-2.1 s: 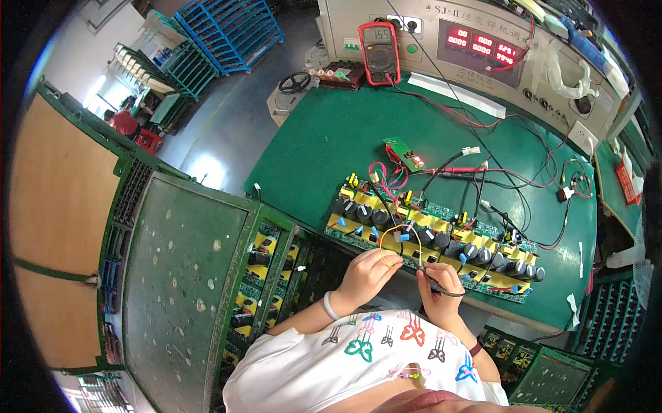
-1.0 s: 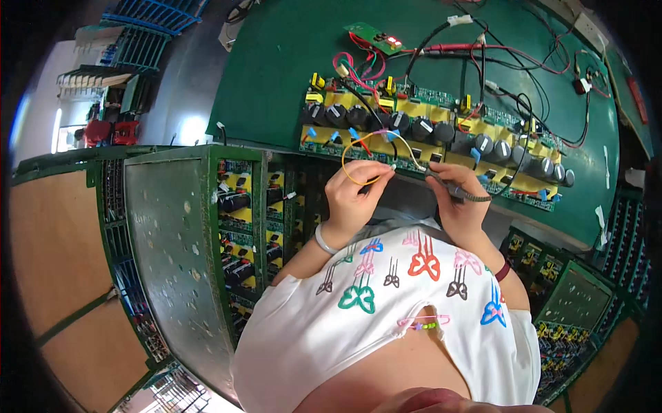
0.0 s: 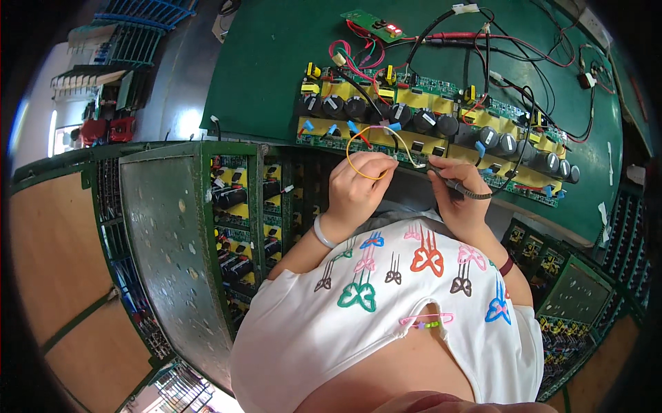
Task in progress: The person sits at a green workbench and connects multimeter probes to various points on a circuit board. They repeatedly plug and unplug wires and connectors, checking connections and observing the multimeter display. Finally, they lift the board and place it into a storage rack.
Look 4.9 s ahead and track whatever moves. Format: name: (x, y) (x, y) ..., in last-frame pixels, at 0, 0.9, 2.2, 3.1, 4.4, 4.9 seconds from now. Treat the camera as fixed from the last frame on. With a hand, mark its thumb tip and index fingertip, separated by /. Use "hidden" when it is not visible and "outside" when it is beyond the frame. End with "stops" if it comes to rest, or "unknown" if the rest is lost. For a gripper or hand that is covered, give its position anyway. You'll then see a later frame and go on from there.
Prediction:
black test probe: (451, 183) (458, 194) (456, 195) (489, 72) (466, 72) (460, 66)
yellow and white clip lead: (372, 127) (380, 128) (387, 133) (392, 111) (381, 104) (378, 104)
right hand: (431, 176)/(441, 172) (438, 181)/(450, 181) (444, 184)/(455, 185) (468, 85)/(475, 74) (450, 81)/(457, 71) (438, 81)/(446, 70)

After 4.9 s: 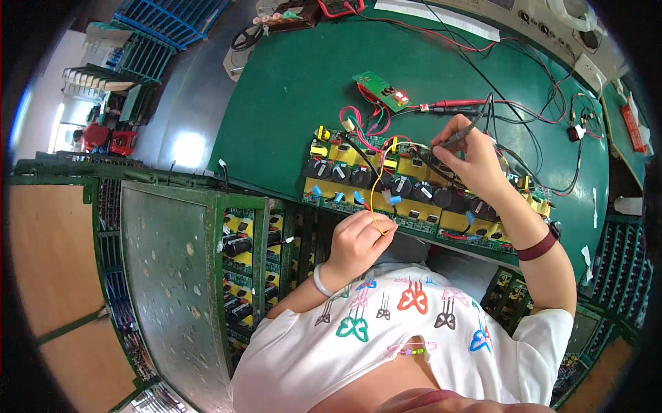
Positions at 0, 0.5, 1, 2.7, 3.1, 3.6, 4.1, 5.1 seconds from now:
red wire loop with white connector: (348, 119) hidden hidden (376, 114) (378, 111) (364, 109) (348, 107) (331, 106)
left hand: (392, 230)/(392, 226) (394, 229)/(390, 228) (396, 225)/(390, 225) (374, 145)/(381, 133) (377, 140)/(386, 130) (381, 142)/(398, 135) (382, 140)/(394, 134) (319, 122)/(320, 120)
right hand: (437, 149)/(445, 139) (438, 150)/(448, 140) (450, 143)/(458, 134) (563, 125)/(572, 103) (481, 83)/(487, 97) (468, 129)/(466, 112) (523, 159)/(517, 155) (490, 170)/(491, 165)

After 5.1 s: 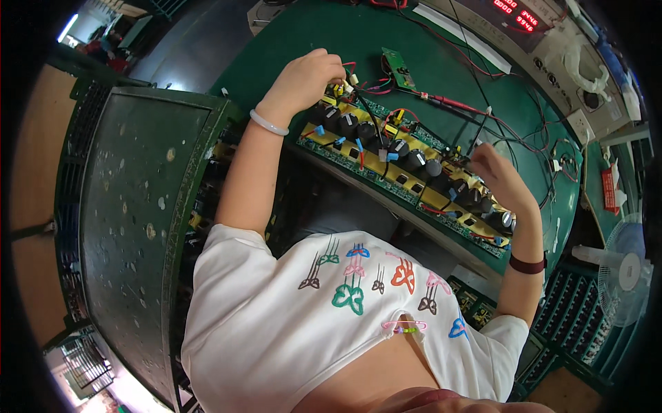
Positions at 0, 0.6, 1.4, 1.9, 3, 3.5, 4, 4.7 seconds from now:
red wire loop with white connector: (351, 70) (341, 59) (331, 63) stops
black power cable with white plug: (476, 151) (460, 157) (452, 156) (453, 158) (469, 124) (506, 122) (471, 118) (427, 108)
short black lead with white socket: hidden hidden hidden hidden hidden (391, 100) (395, 101) (405, 100)
left hand: (337, 79)/(338, 78) (325, 79)/(332, 73) (323, 86)/(323, 88) (323, 89)/(326, 88) (439, 131)/(448, 116) (392, 109)/(396, 96) (376, 90)/(374, 94) (401, 93)/(398, 98)
right hand: (474, 166)/(475, 163) (477, 161)/(478, 160) (476, 163)/(476, 161) (475, 165)/(475, 164) (468, 139)/(472, 133) (493, 128)/(494, 109) (461, 122)/(468, 109) (422, 120)/(429, 107)

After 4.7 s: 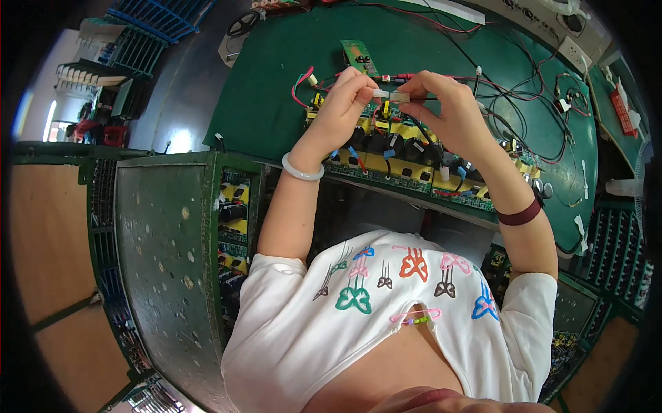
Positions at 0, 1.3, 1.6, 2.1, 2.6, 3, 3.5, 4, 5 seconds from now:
black test probe: hidden hidden hidden hidden hidden (584, 172) (547, 174) (534, 156) (378, 181)
yellow and white clip lead: hidden hidden hidden hidden hidden hidden (530, 209) (459, 196) (303, 144)
black power cable with white plug: (400, 97) (398, 98) (410, 123) stops
short black lead with white socket: (380, 94) (382, 96) (391, 72) (400, 120) stops
left hand: (375, 88)/(377, 91) (381, 90)/(372, 92) (371, 75)/(365, 67) (361, 108)/(358, 93) (373, 128)/(372, 114) (487, 193)/(504, 174) (488, 263)/(495, 227) (405, 252)/(409, 248) (319, 178)/(315, 172)
right hand: (406, 107)/(408, 92) (404, 106)/(402, 89) (531, 84)/(530, 77) (550, 100)/(553, 97) (555, 124)/(560, 105) (575, 169)/(578, 177) (548, 166)/(540, 174) (544, 130)/(526, 126) (361, 184)/(359, 172)

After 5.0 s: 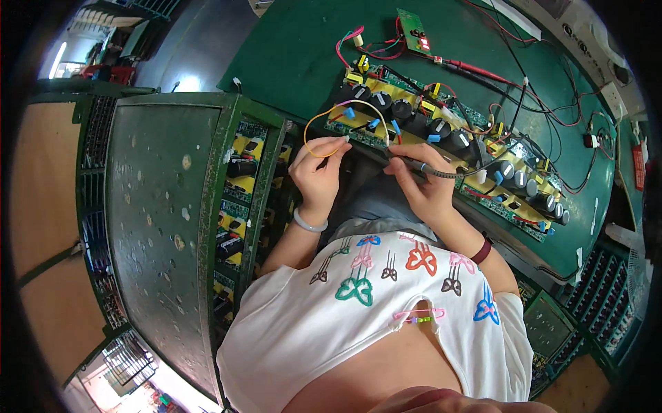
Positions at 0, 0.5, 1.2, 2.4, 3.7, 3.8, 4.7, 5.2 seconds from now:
black test probe: (412, 164) (396, 172) (392, 174) (412, 186) (461, 146) (479, 101) (438, 65) (435, 69)
yellow and white clip lead: (336, 106) (335, 106) (344, 109) (356, 112) (366, 101) (376, 92) (368, 89) (366, 92)
right hand: (393, 163)/(394, 150) (381, 164)/(383, 152) (380, 166)/(380, 155) (398, 172)/(400, 165) (441, 136)/(443, 128) (461, 100)/(461, 97) (426, 72)/(431, 74) (426, 73)/(432, 71)

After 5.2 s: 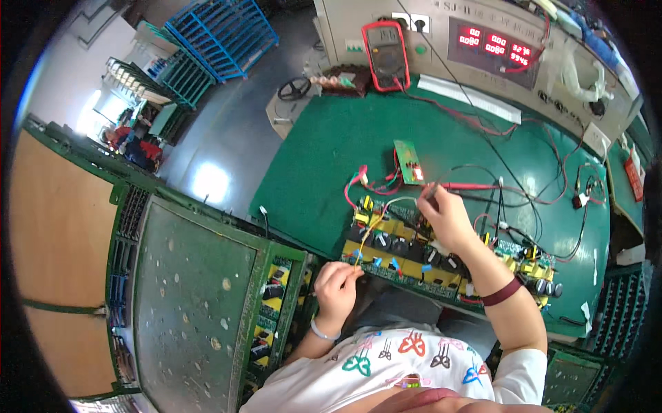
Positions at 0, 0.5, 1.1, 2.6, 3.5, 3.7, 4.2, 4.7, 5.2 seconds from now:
black test probe: (428, 194) (428, 194) (417, 185) (417, 181) hidden hidden hidden hidden hidden
yellow and white clip lead: (372, 224) (372, 226) (359, 218) (357, 212) hidden hidden hidden hidden hidden
black power cable with white plug: (446, 244) (446, 244) (446, 244) (446, 244) (446, 244) (446, 244) (446, 244) (446, 244) (444, 229)
short black lead with white socket: (438, 240) (438, 240) (438, 240) (438, 240) (438, 240) (438, 240) (438, 240) (438, 240) (438, 224)
left hand: (356, 268)/(353, 268) (358, 268)/(355, 268) (358, 268)/(357, 268) (359, 264)/(355, 265) (458, 341)/(472, 331) (428, 321)/(436, 309) (351, 248)/(355, 239) (365, 189)/(351, 197) (371, 192)/(356, 193)
right hand: (421, 200)/(426, 196) (421, 199)/(426, 196) (404, 195)/(408, 192) (406, 189)/(410, 188) (608, 230)/(606, 224) (575, 210)/(583, 199) (574, 190)/(581, 182) (497, 222)/(494, 210) (442, 222)/(449, 215)

